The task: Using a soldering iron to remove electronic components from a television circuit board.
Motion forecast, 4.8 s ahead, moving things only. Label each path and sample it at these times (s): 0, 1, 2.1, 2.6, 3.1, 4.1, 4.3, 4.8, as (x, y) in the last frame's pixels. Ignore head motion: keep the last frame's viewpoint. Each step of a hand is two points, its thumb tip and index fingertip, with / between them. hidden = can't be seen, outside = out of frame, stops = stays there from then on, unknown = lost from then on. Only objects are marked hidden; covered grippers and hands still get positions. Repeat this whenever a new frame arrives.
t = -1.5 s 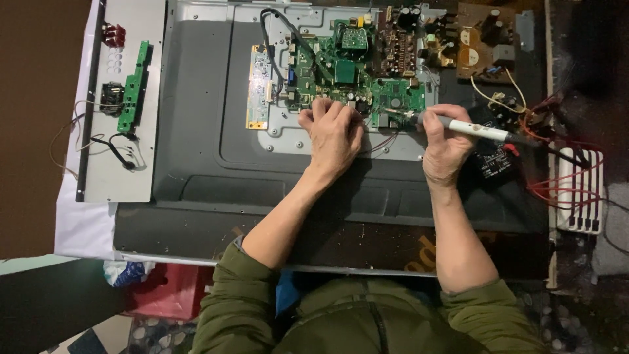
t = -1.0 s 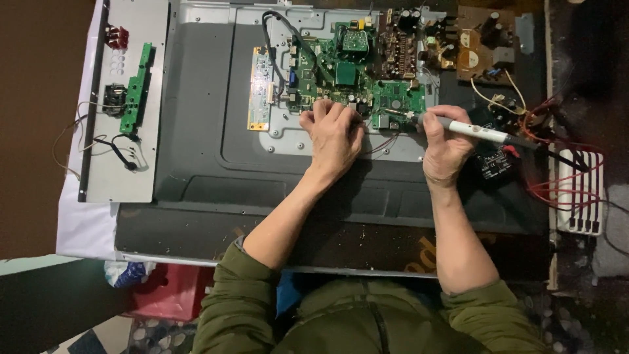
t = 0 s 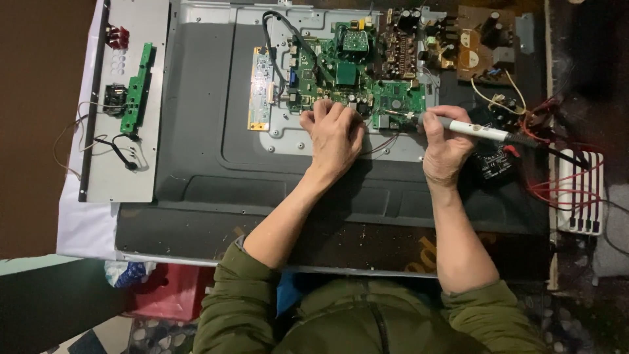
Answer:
white and grey soldering iron: (458, 127) (456, 126) (463, 126) (469, 127) (473, 130) (472, 126) (467, 124) (462, 124)
left hand: (358, 126)/(354, 124) (357, 125)/(355, 124) (485, 265)/(548, 211) unknown
right hand: (427, 111)/(430, 113) (426, 110)/(429, 111) (434, 112)/(436, 112) (437, 111)/(438, 114) (446, 114)/(446, 115) (445, 110)/(446, 110) (441, 108)/(443, 107) (427, 109)/(430, 110)

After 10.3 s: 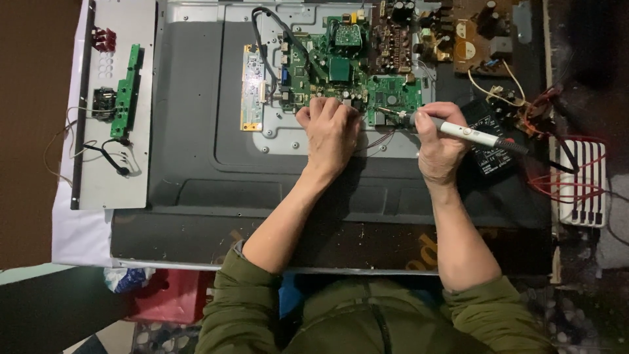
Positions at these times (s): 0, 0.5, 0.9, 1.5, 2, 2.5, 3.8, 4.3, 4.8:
white and grey soldering iron: (449, 128) (449, 126) (452, 126) (449, 126) (453, 125) (451, 125) (451, 126) (439, 137) (455, 131)
right hand: (418, 110)/(421, 114) (416, 109)/(419, 113) (420, 108)/(423, 112) (416, 108)/(419, 112) (423, 108)/(425, 112) (422, 107)/(424, 111) (419, 108)/(422, 112) (406, 124)/(416, 115) (421, 118)/(429, 111)

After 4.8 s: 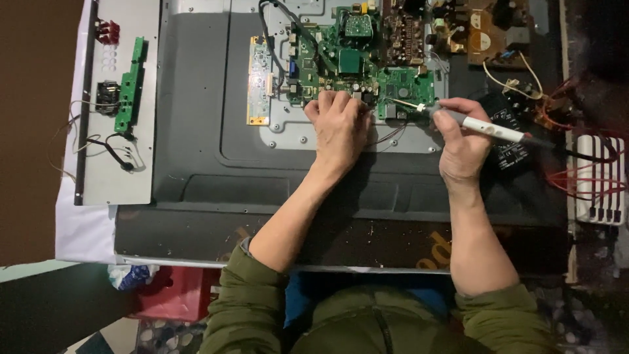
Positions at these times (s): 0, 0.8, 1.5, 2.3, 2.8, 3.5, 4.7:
white and grey soldering iron: (472, 123) (469, 128) (455, 133) (463, 133) (455, 139) (449, 142) (471, 124)
left hand: (365, 114)/(362, 111) (387, 117)/(391, 110) (393, 116)/(394, 116) (395, 115)/(395, 111) (392, 113)/(395, 114) (386, 117)/(388, 120) (364, 118)/(364, 109)
right hand: (435, 110)/(443, 102) (434, 111)/(437, 105) (425, 119)/(427, 113) (427, 117)/(432, 106) (422, 124)/(429, 110) (417, 126)/(425, 114) (436, 107)/(441, 103)

